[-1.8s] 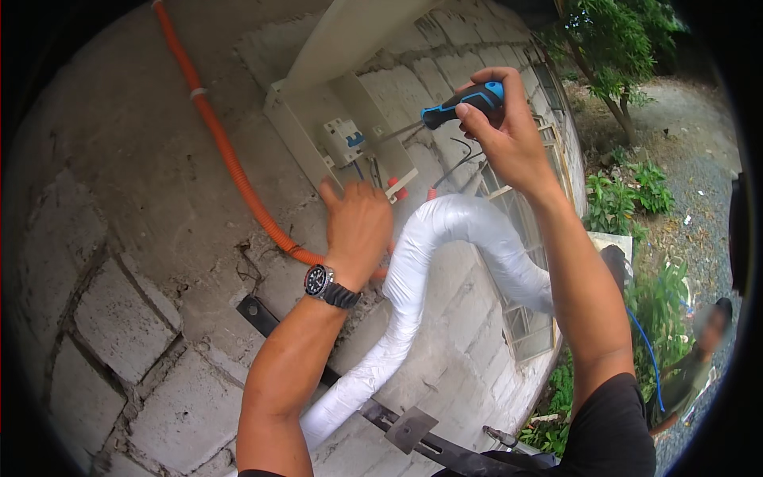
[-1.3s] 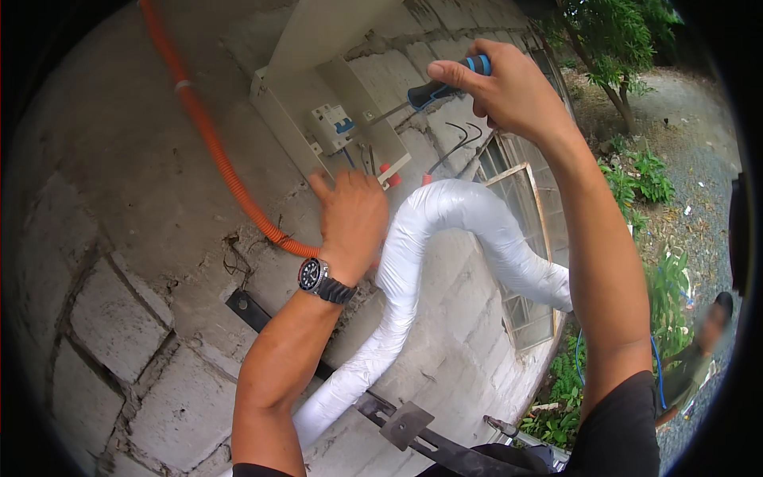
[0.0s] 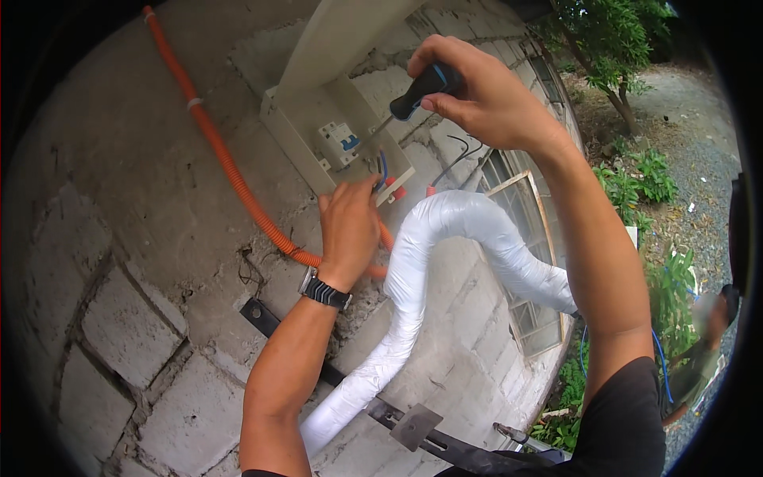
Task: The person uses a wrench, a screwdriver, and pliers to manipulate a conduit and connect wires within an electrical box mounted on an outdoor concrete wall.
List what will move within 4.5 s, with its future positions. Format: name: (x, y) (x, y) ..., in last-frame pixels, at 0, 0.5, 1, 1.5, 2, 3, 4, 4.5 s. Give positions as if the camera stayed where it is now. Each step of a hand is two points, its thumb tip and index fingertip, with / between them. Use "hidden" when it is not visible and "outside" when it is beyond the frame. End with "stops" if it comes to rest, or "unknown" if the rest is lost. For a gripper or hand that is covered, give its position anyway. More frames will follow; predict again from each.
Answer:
blue and black screwdriver: (404, 106) (447, 123) (439, 131) (437, 135) (438, 132) (428, 125) (407, 139) (409, 135)
blue and black wire pair: (381, 174) (390, 178) (399, 191) (402, 209) (403, 207) (336, 160) (357, 160) (358, 160)
left hand: (373, 200)/(380, 181) (376, 205)/(379, 188) (382, 215)/(382, 201) (380, 222)/(380, 210) (380, 220)/(379, 211) (341, 168)/(335, 145) (354, 175)/(347, 155) (355, 176)/(347, 156)
right hand: (425, 96)/(422, 65) (468, 116)/(482, 97) (458, 125)/(472, 107) (460, 128)/(474, 110) (459, 123)/(472, 106) (444, 118)/(455, 93) (425, 140)/(425, 112) (430, 136)/(433, 107)

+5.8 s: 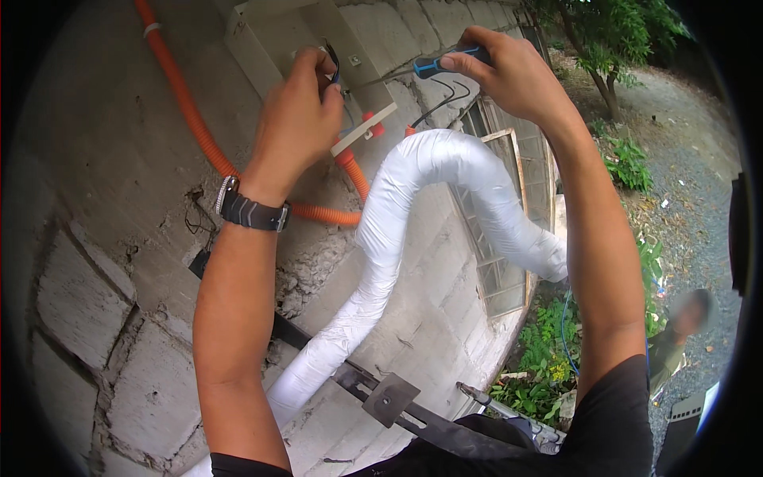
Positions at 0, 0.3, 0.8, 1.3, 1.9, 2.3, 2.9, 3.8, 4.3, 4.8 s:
blue and black screwdriver: (426, 68) (429, 67) (434, 68) (440, 68) (440, 69) (442, 70) (430, 70) (428, 67) (437, 83) (433, 88)
blue and black wire pair: (334, 75) (342, 90) (354, 113) stops
left hand: (333, 84)/(324, 67) (353, 99)/(352, 86) (407, 83)/(414, 62) (417, 80)/(416, 77) (419, 83)/(418, 78) (418, 80)/(417, 77) (399, 83)/(403, 77) (402, 86)/(394, 71) (413, 93)/(409, 84) (381, 98)/(371, 94)
right hand: (444, 64)/(469, 56) (457, 69)/(465, 48) (466, 61)/(468, 57) (471, 52)/(481, 55) (461, 63)/(469, 52) (477, 78)/(475, 57) (463, 73)/(467, 55) (453, 73)/(463, 62) (466, 95)/(474, 76) (462, 96)/(477, 78)

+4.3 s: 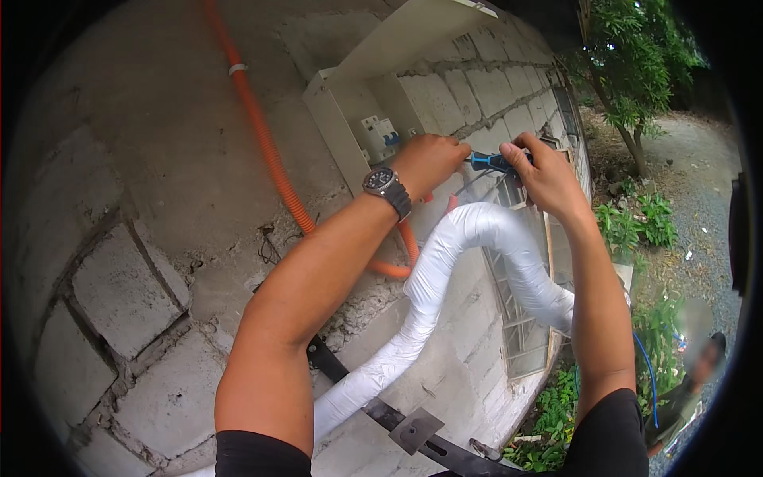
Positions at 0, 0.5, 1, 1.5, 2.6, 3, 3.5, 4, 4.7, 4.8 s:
blue and black screwdriver: (479, 160) (476, 165) (482, 168) (478, 173) (538, 167) (565, 155) (508, 177) (503, 180) stops
blue and black wire pair: (408, 181) (408, 181) (408, 181) (408, 181) (408, 181) (408, 181) (409, 179) (407, 167) (403, 151) (406, 151)
left hand: (458, 168)/(456, 159) (431, 169)/(423, 165) (422, 175)/(421, 166) (419, 171)/(418, 170) (441, 157)/(432, 148) (419, 152)/(413, 147) (403, 186)/(396, 174) (390, 189)/(387, 181) (396, 172)/(396, 157) (394, 174)/(395, 157)
right hand: (503, 172)/(510, 155) (500, 173)/(512, 157) (501, 181)/(508, 161) (494, 184)/(499, 160) (566, 193)/(572, 173) (586, 180)/(595, 161) (519, 211)/(524, 198) (506, 210)/(513, 196) (488, 202)/(483, 193) (477, 202)/(469, 193)

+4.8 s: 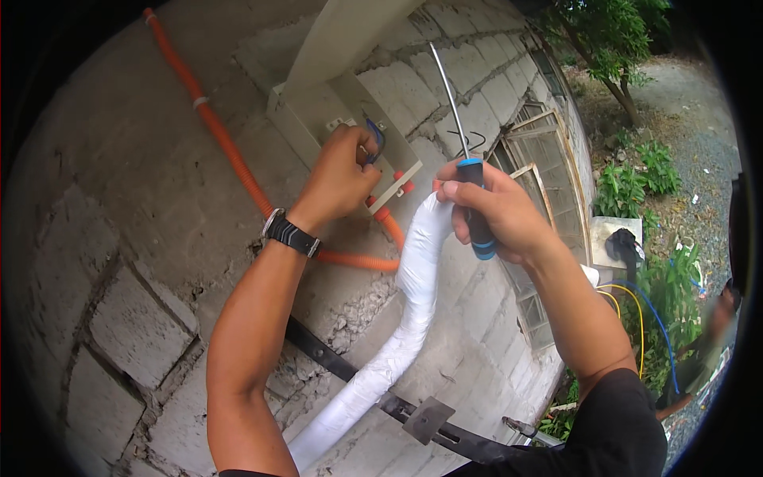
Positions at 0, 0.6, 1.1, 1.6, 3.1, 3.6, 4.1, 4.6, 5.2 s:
blue and black screwdriver: (466, 154) (398, 132) (415, 140) (420, 147) (479, 131) (479, 135) (471, 131) (413, 112) (398, 123)
blue and black wire pair: (378, 144) (377, 136) (392, 156) (393, 163) stops
left hand: (366, 170)/(363, 154) (362, 168)/(356, 152) (334, 172)/(340, 153) (343, 150)/(346, 130) (388, 149)/(397, 137) (394, 153)/(402, 141) (380, 150)/(390, 137) (322, 138)/(342, 132) (312, 149)/(338, 143)
right hand: (444, 185)/(440, 176) (371, 155)/(372, 146) (390, 163)/(389, 148) (397, 157)/(396, 154) (505, 134)/(500, 121) (507, 140)/(502, 126) (493, 133)/(491, 118) (439, 117)/(440, 100) (433, 115)/(436, 105)

